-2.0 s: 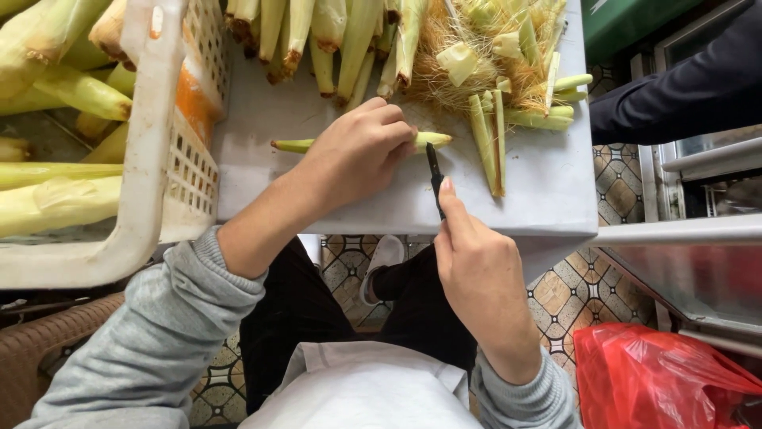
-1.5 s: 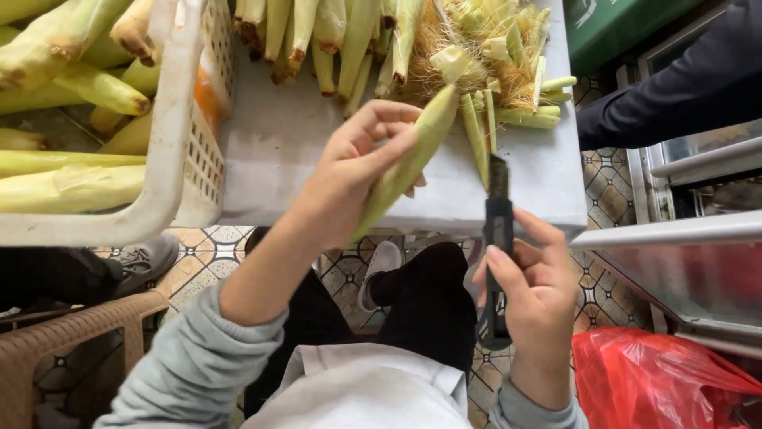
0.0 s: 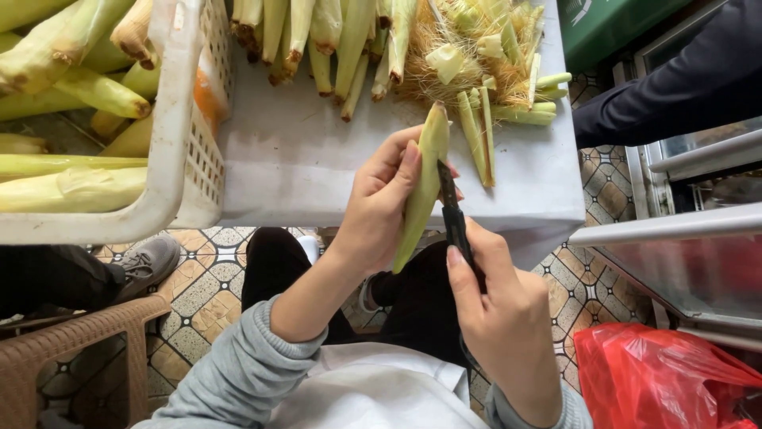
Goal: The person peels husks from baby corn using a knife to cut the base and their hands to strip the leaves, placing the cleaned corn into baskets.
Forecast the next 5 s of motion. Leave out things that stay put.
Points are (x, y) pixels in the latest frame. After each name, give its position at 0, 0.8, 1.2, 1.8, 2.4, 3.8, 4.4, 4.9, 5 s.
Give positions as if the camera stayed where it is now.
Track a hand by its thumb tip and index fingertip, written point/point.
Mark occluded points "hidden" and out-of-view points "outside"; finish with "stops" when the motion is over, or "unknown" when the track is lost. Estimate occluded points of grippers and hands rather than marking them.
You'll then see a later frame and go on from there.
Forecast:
baby corn cob: (423, 187) (420, 154) (423, 143) (421, 105) (458, 167) (456, 179) (458, 166) (468, 165) (455, 157)
black utility knife: (456, 235) (441, 264) (436, 267) (487, 290) (543, 156) (535, 155) (538, 152) (552, 162) (559, 165)
left hand: (414, 152)/(442, 136) (401, 123)/(432, 100) (404, 112)/(433, 89) (407, 82)/(432, 49) (452, 129)/(466, 141) (451, 148)/(459, 124) (480, 179)/(456, 123) (484, 190)/(470, 131) (468, 175)/(462, 124)
right hand: (456, 254)/(460, 219) (440, 286)/(443, 252) (434, 291)/(440, 258) (451, 307)/(461, 275) (471, 168)/(485, 152) (491, 173)/(488, 164) (493, 170)/(493, 166) (501, 175)/(503, 171) (505, 179)/(507, 172)

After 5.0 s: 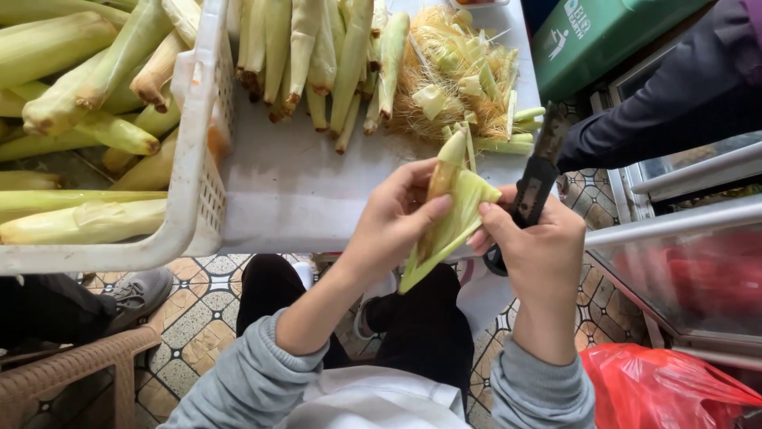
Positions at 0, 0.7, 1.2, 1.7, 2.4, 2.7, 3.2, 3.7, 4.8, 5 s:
baby corn cob: (439, 185) (417, 168) (390, 149) (384, 145) (362, 135) (336, 119) (412, 143) (435, 142) (456, 126) (514, 74)
black utility knife: (533, 191) (567, 191) (596, 196) (608, 200) (630, 209) (662, 204) (499, 130) (513, 131) (523, 77) (593, 45)
broad green corn husk: (458, 220) (472, 209) (487, 201) (499, 193) (528, 184) (569, 177) (474, 102) stops
left hand: (452, 200)/(445, 155) (415, 177)/(417, 143) (390, 170)/(383, 146) (378, 167)/(367, 142) (367, 151)/(341, 130) (337, 136)/(321, 121) (404, 130)/(410, 116) (418, 140)/(422, 133) (442, 122)/(450, 116) (479, 103)/(481, 87)
right hand: (486, 204)/(488, 198) (509, 202)/(516, 193) (533, 195)/(543, 196) (548, 195)/(563, 198) (575, 196)/(590, 204) (617, 182)/(630, 189) (436, 151)/(450, 125) (456, 136)/(459, 142) (479, 84)/(469, 70) (553, 31)/(532, 40)

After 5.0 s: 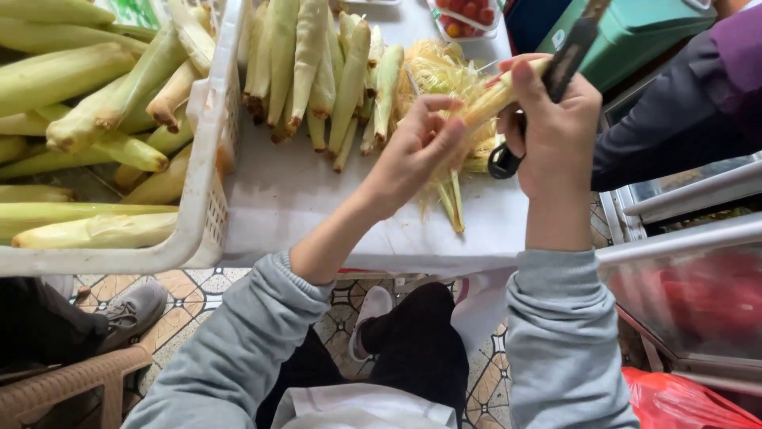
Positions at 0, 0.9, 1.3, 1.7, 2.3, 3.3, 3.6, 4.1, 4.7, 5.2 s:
baby corn cob: (491, 101) (613, 80) (606, 90) (602, 104) (541, 113) (490, 122) (493, 107) (482, 118) (491, 144) (486, 143)
black utility knife: (557, 77) (702, 70) (688, 78) (689, 94) (610, 86) (557, 81) (551, 86) (511, 138) (552, 135) (526, 165)
left hand: (460, 127)/(463, 113) (502, 108)/(486, 76) (534, 148)/(520, 152) (505, 129)/(493, 155) (517, 128)/(508, 136) (449, 114)/(452, 108) (485, 130)/(484, 126) (473, 133)/(479, 137) (480, 149)/(481, 169) (479, 146)/(484, 159)
right hand: (520, 65)/(505, 72) (694, 24)/(653, 37) (689, 38)/(639, 49) (680, 54)/(632, 65) (571, 65)/(553, 86) (511, 69)/(519, 95) (516, 70)/(505, 86) (482, 128)/(493, 149) (504, 139)/(501, 133) (502, 152)/(504, 164)

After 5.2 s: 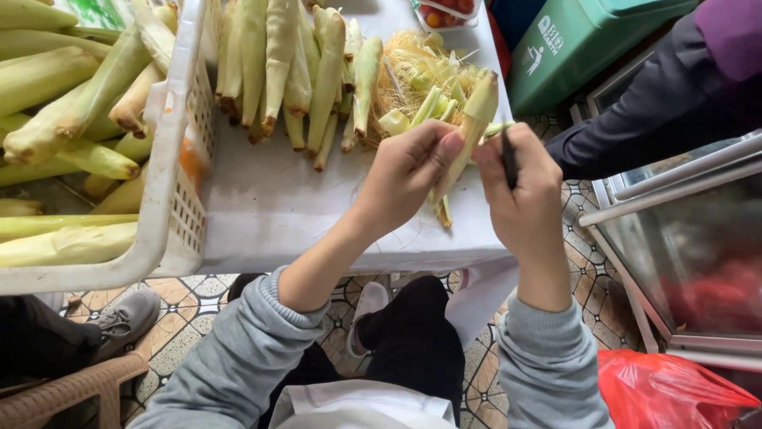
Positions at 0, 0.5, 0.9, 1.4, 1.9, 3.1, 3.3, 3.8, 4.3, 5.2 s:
baby corn cob: (467, 135) (473, 149) (469, 147) (471, 155) (452, 133) (482, 167) (479, 168) (467, 165) (479, 155) (489, 169)
black utility knife: (508, 155) (523, 152) (504, 177) (521, 165) (482, 200) (551, 143) (543, 147) (528, 148) (541, 146) (546, 149)
left hand: (460, 137)/(466, 151) (469, 155)/(475, 149) (463, 152)/(462, 155) (468, 164)/(462, 163) (444, 144)/(445, 145) (429, 151)/(435, 164) (438, 153)/(444, 143) (457, 172)/(463, 171) (451, 185)/(448, 166) (447, 222)/(461, 213)
right hand: (483, 143)/(486, 155) (481, 152)/(491, 164) (471, 169)/(475, 178) (478, 168)/(479, 171) (454, 199)/(456, 209) (523, 127)/(505, 128) (522, 126)/(499, 136) (486, 148)/(484, 135) (496, 142)/(497, 131) (522, 144)/(502, 134)

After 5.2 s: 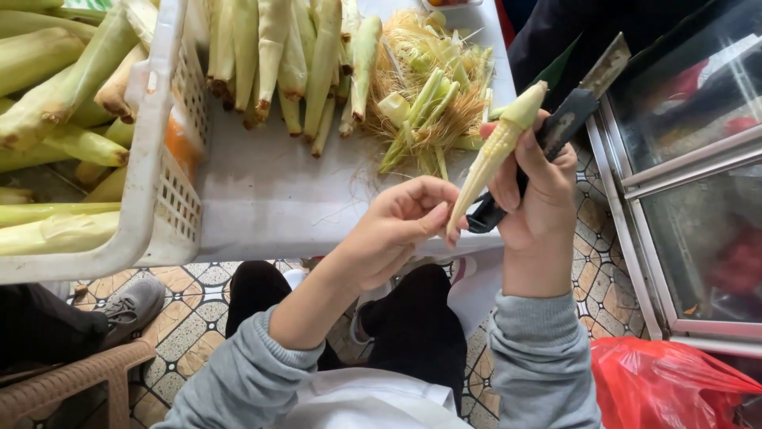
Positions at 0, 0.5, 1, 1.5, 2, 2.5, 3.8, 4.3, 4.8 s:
baby corn cob: (493, 155) (496, 144) (487, 145) (484, 142) (478, 128) (522, 129) (478, 151) (351, 143) (290, 151)
black utility knife: (554, 133) (556, 133) (555, 131) (548, 133) (546, 134) (580, 141) (530, 152) (466, 174) (445, 142)
left hand: (449, 210)/(463, 201) (444, 233)/(455, 235) (442, 217)/(448, 223) (413, 196)/(417, 207) (432, 197)/(431, 196) (413, 181)/(406, 192) (432, 144)/(428, 97) (358, 170)/(361, 146) (296, 166)/(301, 139)
right hand: (528, 128)/(507, 117) (537, 122)/(522, 112) (517, 126)/(512, 112) (516, 123)/(511, 109) (513, 113)/(507, 107) (557, 118)/(547, 115) (499, 134)/(498, 129) (470, 141)/(422, 177) (456, 108)/(413, 159)

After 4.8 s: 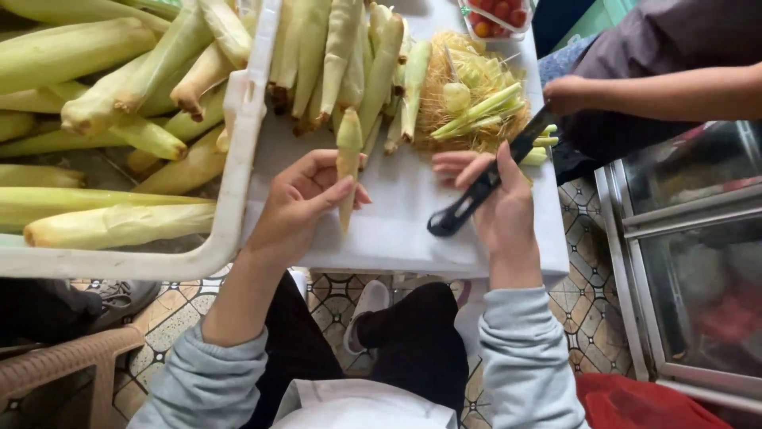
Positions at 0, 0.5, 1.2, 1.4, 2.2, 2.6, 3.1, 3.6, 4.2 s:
baby corn cob: (348, 164) (358, 187) (378, 225) (378, 226) (378, 226) (377, 225) (378, 226) (379, 224) (384, 232)
black utility knife: (494, 173) (505, 210) (450, 268) (444, 267) (443, 262) (441, 262) (432, 253) (434, 258) (483, 224)
left hand: (353, 180)/(359, 154) (357, 195)/(371, 179) (409, 226)/(417, 229) (412, 228)/(421, 227) (411, 228)/(418, 228) (410, 228)/(419, 230) (411, 228)/(417, 232) (403, 223)/(419, 223) (418, 231)/(425, 225)
right hand: (510, 142)/(460, 185) (531, 174)/(487, 198) (447, 287)/(454, 243) (442, 288)/(445, 242) (443, 288)/(447, 246) (442, 289)/(443, 245) (431, 284)/(437, 240) (432, 286)/(438, 242) (437, 239)/(464, 239)

